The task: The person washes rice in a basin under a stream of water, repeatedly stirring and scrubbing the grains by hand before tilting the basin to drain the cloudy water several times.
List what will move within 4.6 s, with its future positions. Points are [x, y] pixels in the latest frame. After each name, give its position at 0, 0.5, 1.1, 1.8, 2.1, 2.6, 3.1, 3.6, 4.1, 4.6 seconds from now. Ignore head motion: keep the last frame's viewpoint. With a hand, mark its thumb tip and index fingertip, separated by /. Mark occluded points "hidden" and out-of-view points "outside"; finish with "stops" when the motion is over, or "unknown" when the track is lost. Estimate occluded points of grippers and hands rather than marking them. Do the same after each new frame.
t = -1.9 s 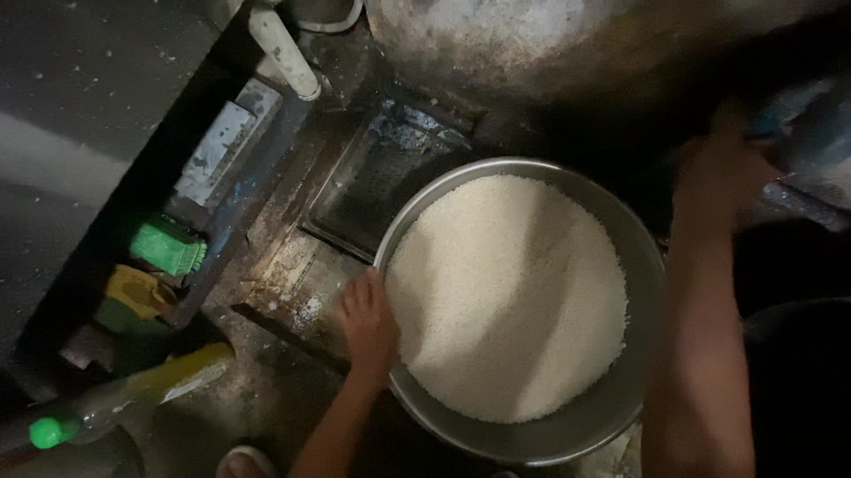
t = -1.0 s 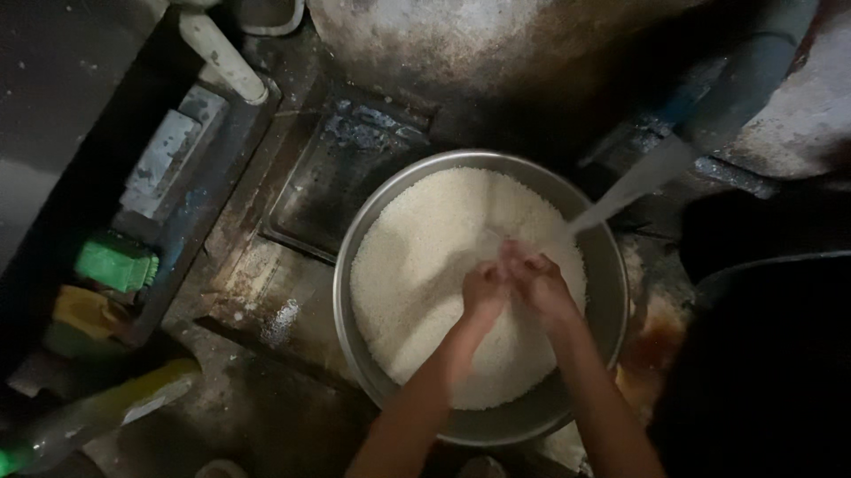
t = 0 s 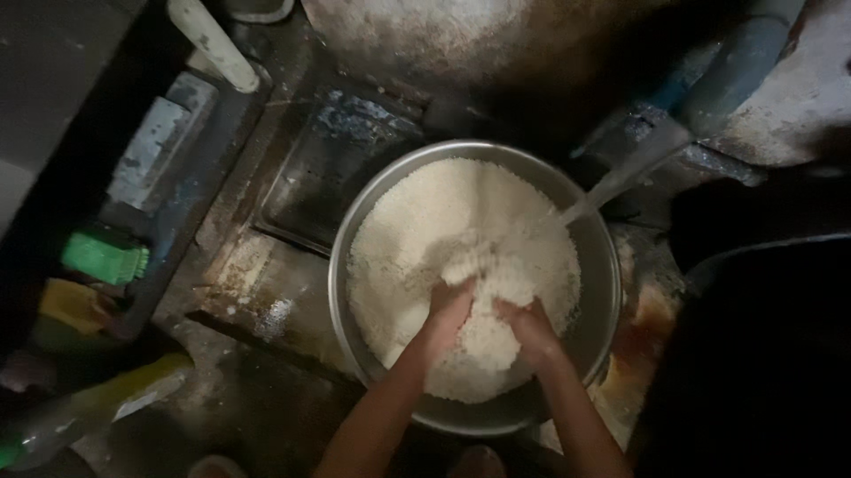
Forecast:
left hand: [477, 281]/[474, 300] [397, 317]/[370, 308] [435, 296]/[447, 310] [387, 327]/[414, 339] [387, 317]/[416, 326] [440, 300]/[453, 313] [439, 240]/[424, 220] [410, 275]/[392, 272] [443, 292]/[418, 306] [428, 317]/[402, 284]
right hand: [500, 313]/[516, 306] [535, 307]/[537, 316] [461, 285]/[461, 289] [413, 199]/[426, 204] [446, 270]/[450, 266] [468, 326]/[460, 315] [414, 336]/[411, 334] [480, 289]/[491, 286] [449, 321]/[453, 314] [570, 281]/[551, 262]

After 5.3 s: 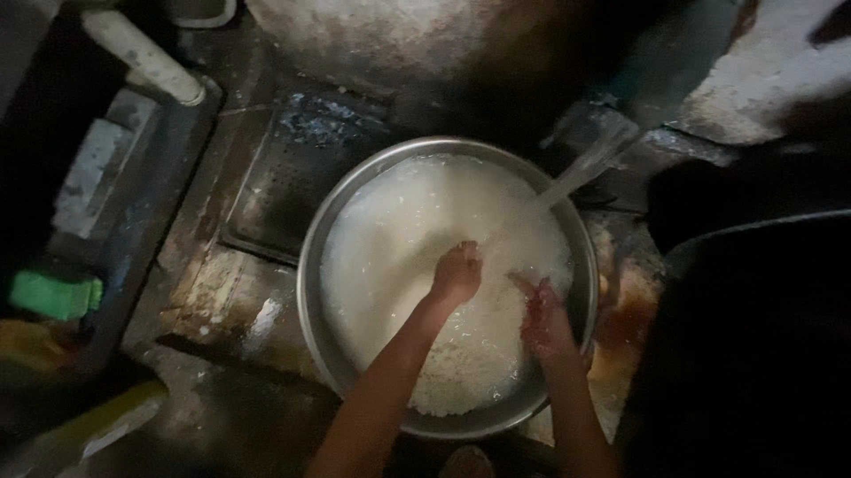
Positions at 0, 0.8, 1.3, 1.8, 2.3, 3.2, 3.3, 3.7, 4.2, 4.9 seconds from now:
white rice: [447, 292] [454, 316] [448, 319] [448, 321] [447, 324] [447, 318] [448, 313] [448, 294] stops
left hand: [476, 263]/[477, 254] [457, 343]/[460, 342] [455, 365]/[428, 334] [420, 348]/[420, 337] [410, 336]/[415, 322] [420, 343]/[449, 340] [426, 346]/[459, 359] [384, 331]/[386, 318] [358, 324]/[366, 333] [432, 280]/[410, 287]
right hand: [550, 277]/[540, 305] [526, 326]/[473, 305] [522, 328]/[462, 303] [523, 324]/[465, 298] [525, 330]/[459, 307] [539, 336]/[469, 306] [531, 334]/[468, 302] [548, 290]/[527, 274] [513, 280]/[514, 291] [430, 368]/[444, 355]

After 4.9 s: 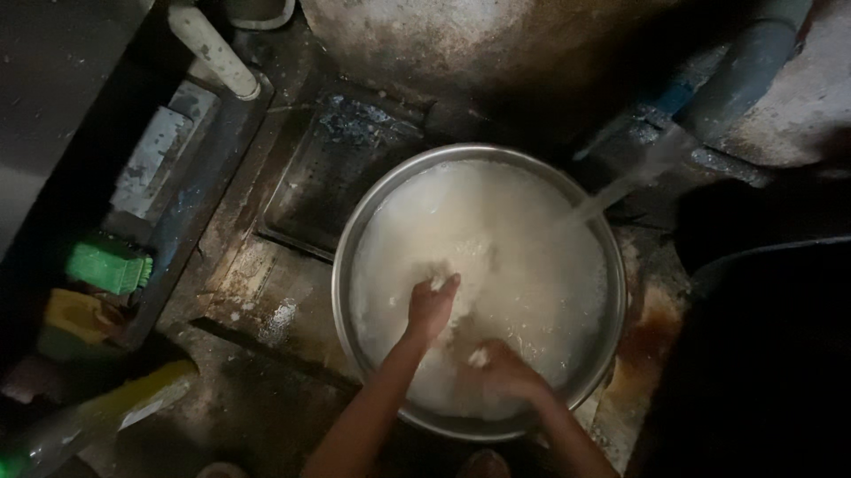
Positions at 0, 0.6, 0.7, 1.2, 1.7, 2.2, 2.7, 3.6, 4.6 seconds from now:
white rice: [472, 289] [474, 290] [474, 291] [475, 292] [479, 298] [476, 308] [479, 288] stops
left hand: [459, 281]/[434, 287] [434, 265]/[404, 262] [430, 273]/[396, 275] [417, 329]/[403, 344] [429, 343]/[432, 353] [466, 286]/[455, 289] [462, 222]/[441, 202] [414, 306]/[418, 304] [475, 283]/[458, 269]
right hand: [453, 367]/[465, 356] [455, 338]/[462, 336] [470, 325]/[471, 320] [534, 309]/[538, 316] [521, 318]/[522, 323] [488, 307]/[499, 315] [508, 235]/[520, 231] [522, 279]/[514, 287] [470, 307]/[466, 329]

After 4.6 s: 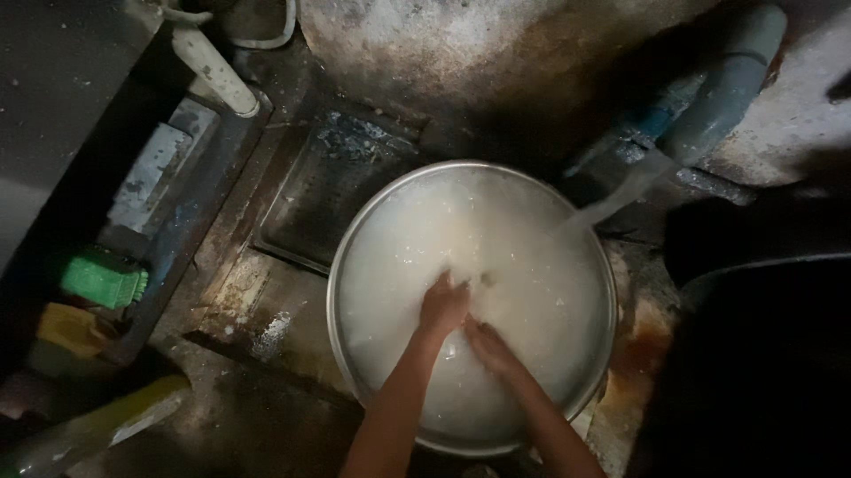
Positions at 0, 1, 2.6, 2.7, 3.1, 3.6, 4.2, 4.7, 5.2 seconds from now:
white rice: [471, 305] [468, 307] [470, 303] [470, 303] [470, 303] [473, 313] [471, 338] [466, 327] [467, 317]
left hand: [469, 296]/[452, 282] [465, 397]/[455, 377] [426, 339]/[434, 331] [418, 338]/[423, 324] [392, 336]/[365, 338] [400, 363]/[394, 341] [457, 323]/[471, 323] [471, 320]/[490, 323] [474, 319]/[488, 307]
right hand: [464, 319]/[460, 341] [493, 232]/[491, 256] [671, 126]/[609, 121] [641, 146]/[583, 140] [567, 282]/[559, 294] [556, 364]/[541, 349] [475, 341]/[492, 317] [458, 334]/[488, 315] [487, 280]/[495, 277]

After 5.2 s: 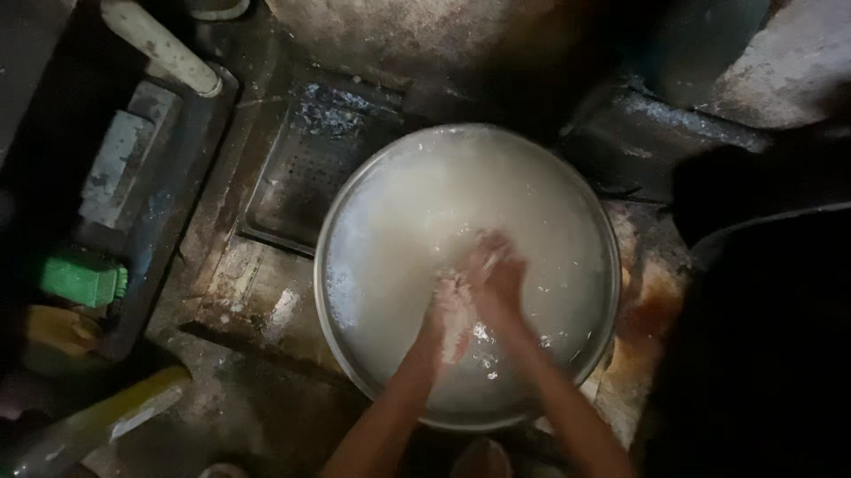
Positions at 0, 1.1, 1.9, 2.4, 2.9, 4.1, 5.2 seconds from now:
white rice: [460, 295] [470, 287] [462, 297] [459, 305] [467, 285] [470, 328] [471, 276]
left hand: [467, 296]/[482, 283] [419, 276]/[414, 273] [423, 296]/[423, 290] [458, 297]/[458, 290] [474, 303]/[467, 285] [471, 319]/[470, 322] [449, 222]/[425, 208]
right hand: [479, 255]/[488, 251] [540, 297]/[550, 317] [459, 313]/[451, 291] [508, 276]/[489, 255] [499, 259]/[507, 242] [480, 319]/[486, 301] [489, 208]/[498, 219]

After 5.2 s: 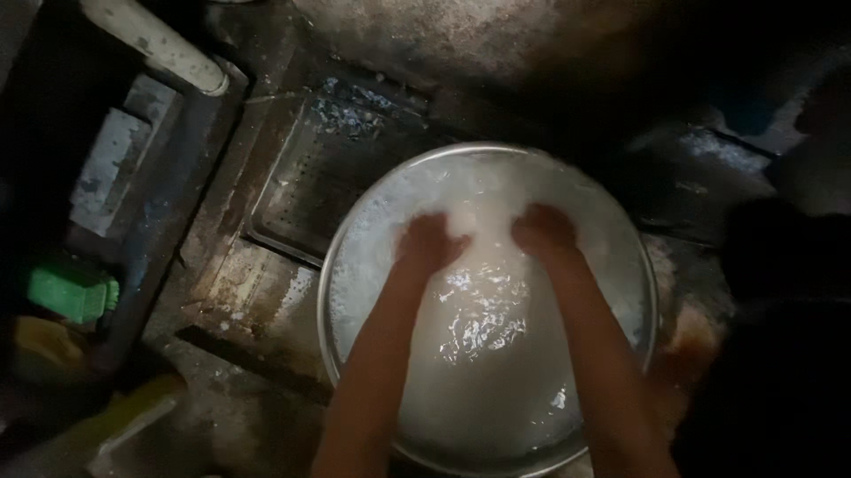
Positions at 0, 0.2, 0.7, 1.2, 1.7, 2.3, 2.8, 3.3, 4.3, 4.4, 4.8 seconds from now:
white rice: [488, 303] [485, 300] [487, 300] [479, 323] [483, 332] [481, 320] [481, 320] [481, 320] [481, 320] [481, 320] [492, 313]
left hand: [469, 240]/[444, 221] [447, 249]/[420, 247] [431, 269]/[412, 284] [428, 338]/[434, 327] [465, 305]/[482, 304] [444, 354]/[446, 339] [453, 368]/[450, 345] [463, 359]/[477, 335] [420, 327]/[450, 309] [386, 320]/[411, 302] [354, 273]/[331, 229]
right hand: [515, 227]/[524, 239] [535, 248]/[543, 262] [507, 283]/[509, 284] [522, 363]/[496, 327] [505, 310]/[506, 296] [503, 346]/[502, 329] [492, 384]/[495, 339] [497, 358]/[498, 348] [546, 388]/[551, 357] [576, 371]/[594, 342] [581, 415]/[605, 394]

